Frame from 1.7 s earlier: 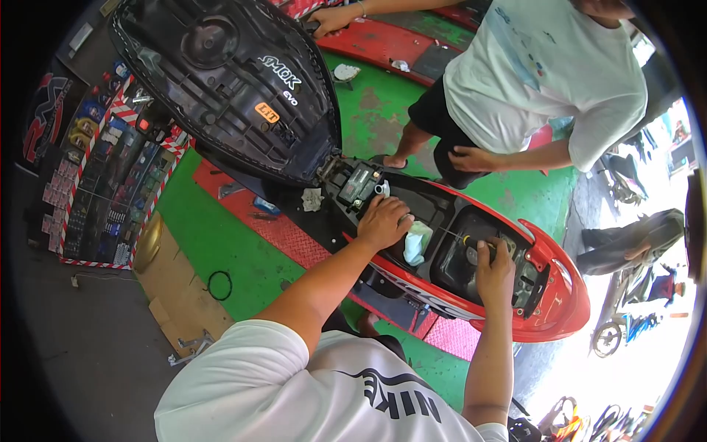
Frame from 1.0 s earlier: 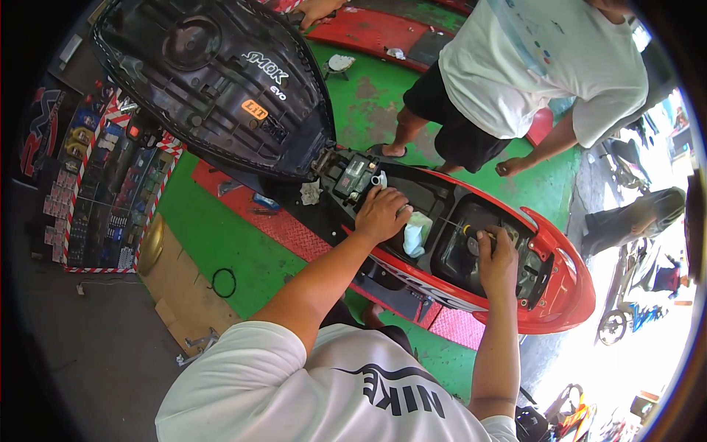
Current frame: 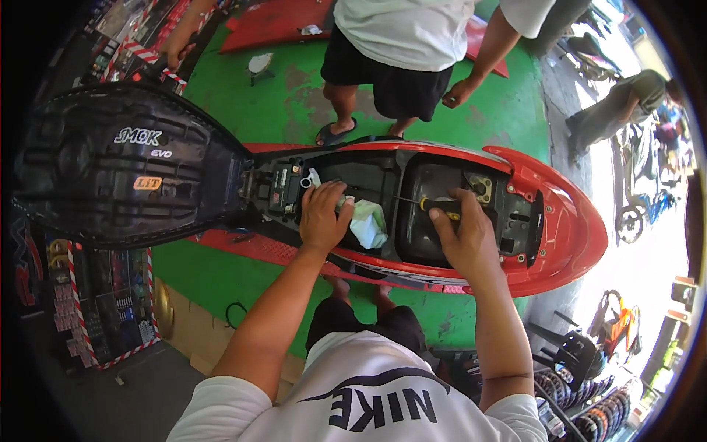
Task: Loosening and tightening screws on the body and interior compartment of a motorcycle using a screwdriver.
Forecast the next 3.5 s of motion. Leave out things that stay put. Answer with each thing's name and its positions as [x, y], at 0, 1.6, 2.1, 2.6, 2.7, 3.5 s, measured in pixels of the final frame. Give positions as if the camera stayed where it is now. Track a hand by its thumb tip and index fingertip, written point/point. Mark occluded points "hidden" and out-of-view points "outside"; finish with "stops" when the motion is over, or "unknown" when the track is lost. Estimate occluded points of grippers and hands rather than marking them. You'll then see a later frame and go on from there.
right hand: [440, 216]/[448, 198] [437, 207]/[452, 213] [443, 220]/[452, 204] stops

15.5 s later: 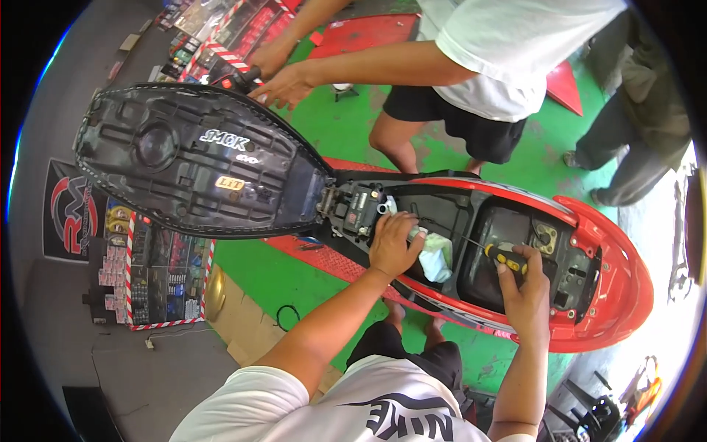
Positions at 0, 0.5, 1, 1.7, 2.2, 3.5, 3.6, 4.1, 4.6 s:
black and yellow screwdriver: [490, 251] [490, 249] [492, 250] [501, 256] [504, 249] [504, 263] stops
right hand: [504, 271]/[515, 250] [502, 271]/[513, 251] [505, 270]/[517, 253] [518, 275]/[530, 257] [525, 272]/[537, 254] [522, 282]/[538, 266] stops

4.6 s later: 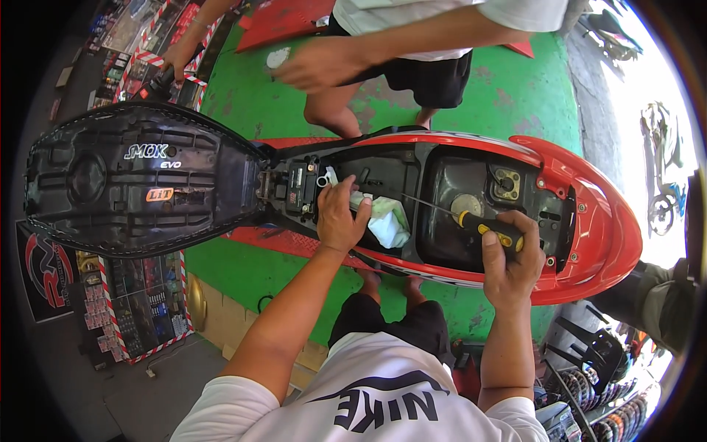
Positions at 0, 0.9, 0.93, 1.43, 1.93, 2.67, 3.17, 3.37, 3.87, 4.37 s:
black and yellow screwdriver: [465, 220] [444, 208] [444, 208] [446, 207] [445, 202] [442, 206] [446, 208] [445, 207] [446, 204] [477, 218]
right hand: [487, 235]/[503, 215] [460, 224]/[470, 205] [460, 224]/[470, 205] [463, 225]/[473, 204] [463, 216]/[472, 200] [455, 223]/[467, 204] [459, 225]/[471, 205] [459, 224]/[471, 207] [460, 217]/[475, 207] [511, 240]/[519, 218]

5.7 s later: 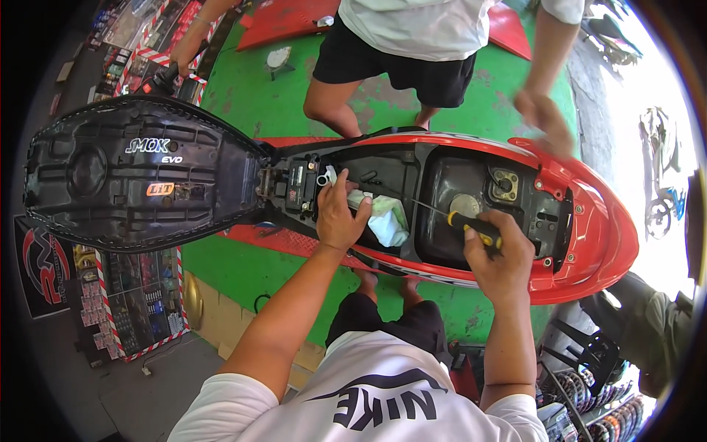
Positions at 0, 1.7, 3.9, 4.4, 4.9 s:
black and yellow screwdriver: [454, 219] [444, 208] stops
right hand: [474, 237]/[484, 217] [463, 225]/[466, 207] stops

